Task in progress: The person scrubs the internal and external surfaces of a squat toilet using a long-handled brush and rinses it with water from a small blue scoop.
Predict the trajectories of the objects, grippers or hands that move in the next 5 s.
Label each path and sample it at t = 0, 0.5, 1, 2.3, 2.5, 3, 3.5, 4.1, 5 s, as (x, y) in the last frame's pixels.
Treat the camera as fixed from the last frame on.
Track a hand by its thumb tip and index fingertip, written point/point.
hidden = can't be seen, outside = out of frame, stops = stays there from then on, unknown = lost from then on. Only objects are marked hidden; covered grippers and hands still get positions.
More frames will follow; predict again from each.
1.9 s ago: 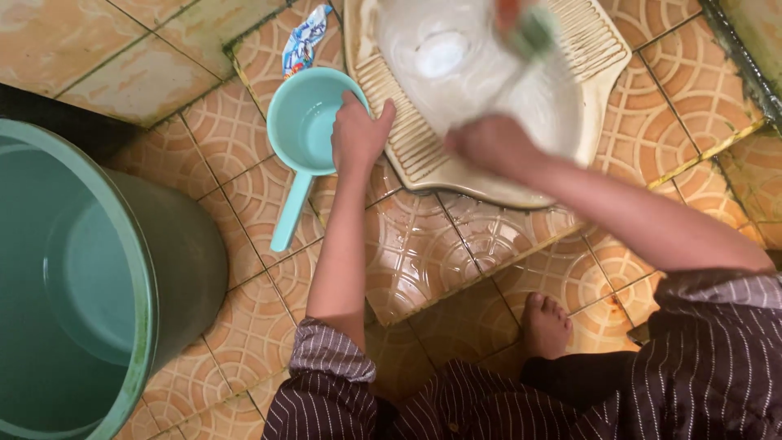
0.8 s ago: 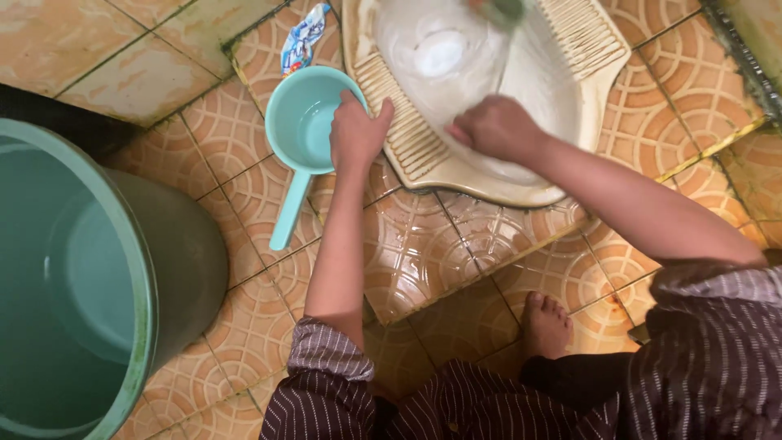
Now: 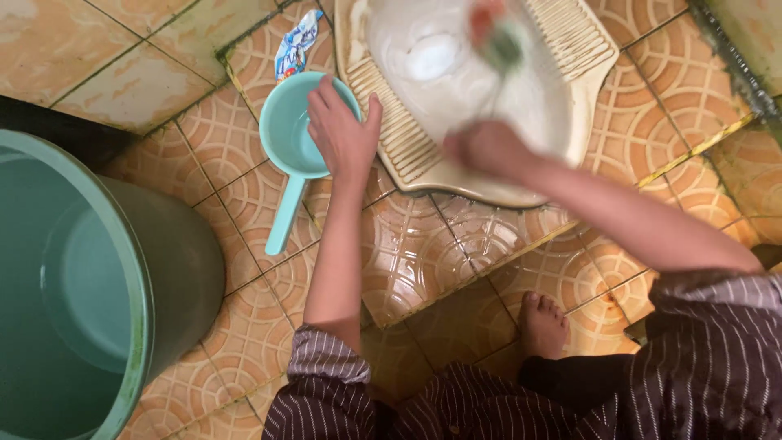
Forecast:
long-handled toilet brush with red and green bristles: (505, 66) (517, 109) (479, 46) (498, 105) (473, 39) (477, 66) (519, 123) (489, 59) (517, 133)
left hand: (376, 96)/(331, 79) (534, 271)/(569, 262) (567, 296)/(580, 301) (536, 295)/(538, 301) (540, 295)/(544, 298) (518, 197)/(518, 163) (385, 103)/(368, 86) (382, 99)/(371, 85) (380, 96)/(369, 82)
right hand: (449, 149)/(462, 155) (459, 159)/(474, 166) (485, 93)/(503, 111) (461, 134)/(477, 145) (478, 90)/(492, 105) (471, 117)/(488, 128) (454, 171)/(472, 177) (478, 140)/(480, 144) (444, 192)/(445, 193)

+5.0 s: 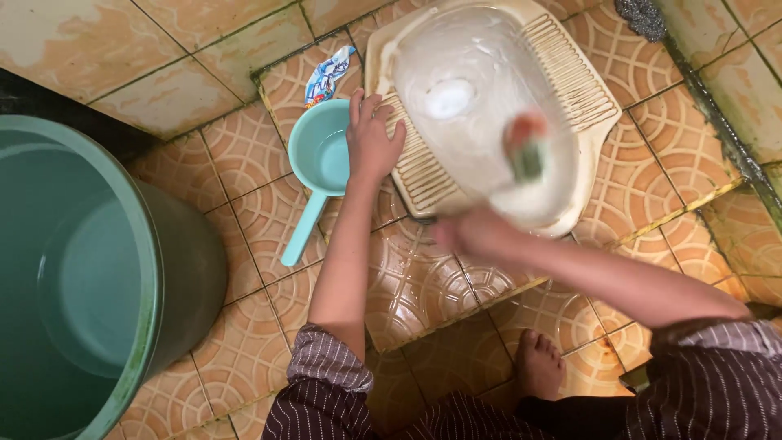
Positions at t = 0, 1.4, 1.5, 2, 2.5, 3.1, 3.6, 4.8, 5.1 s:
long-handled toilet brush with red and green bristles: (525, 171) (520, 187) (480, 156) (449, 109) (523, 187) (533, 192) (547, 183) (481, 157) (465, 139)
right hand: (452, 219)/(453, 220) (655, 31)/(664, 76) (630, 60)/(621, 89) (574, 59)/(559, 86) (581, 43)/(600, 77) (554, 90)/(573, 122) (524, 126)/(557, 149) (605, 58)/(605, 94) (599, 64)/(592, 73)

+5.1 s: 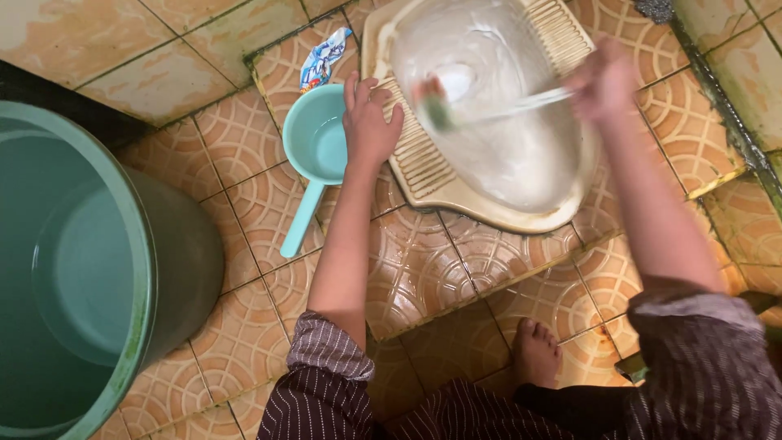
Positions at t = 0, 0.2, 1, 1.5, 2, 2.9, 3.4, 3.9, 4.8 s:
long-handled toilet brush with red and green bristles: (464, 122) (566, 187) (484, 136) (550, 165) (543, 189) (478, 130) (481, 121) (492, 111) (515, 92)
right hand: (605, 42)/(597, 52) (688, 9)/(695, 39) (576, 40)/(583, 69) (635, 17)/(635, 52) (689, 24)/(711, 53) (567, 48)/(571, 73) (562, 31)/(559, 62) unknown

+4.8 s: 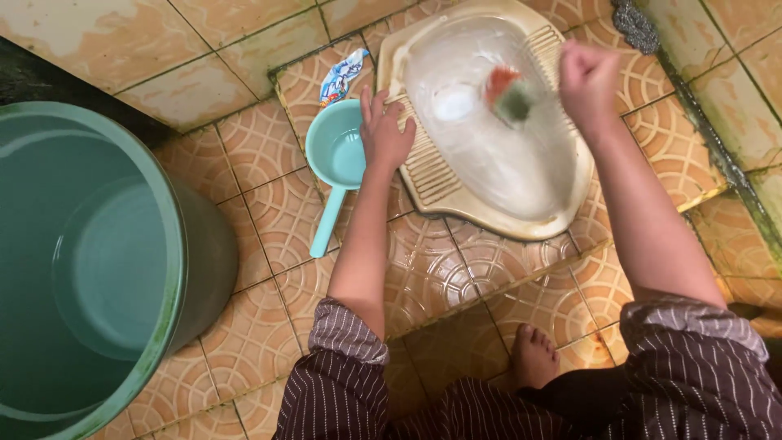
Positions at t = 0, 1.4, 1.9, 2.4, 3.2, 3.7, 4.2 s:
long-handled toilet brush with red and green bristles: (518, 106) (545, 194) (473, 146) (556, 176) (517, 103) (534, 129) (519, 169)
right hand: (562, 48)/(564, 85) (662, 52)/(682, 84) (605, 55)/(607, 81) (621, 52)/(628, 86) (466, 168)/(483, 180) (463, 182)/(474, 188) (621, 102)/(613, 121)

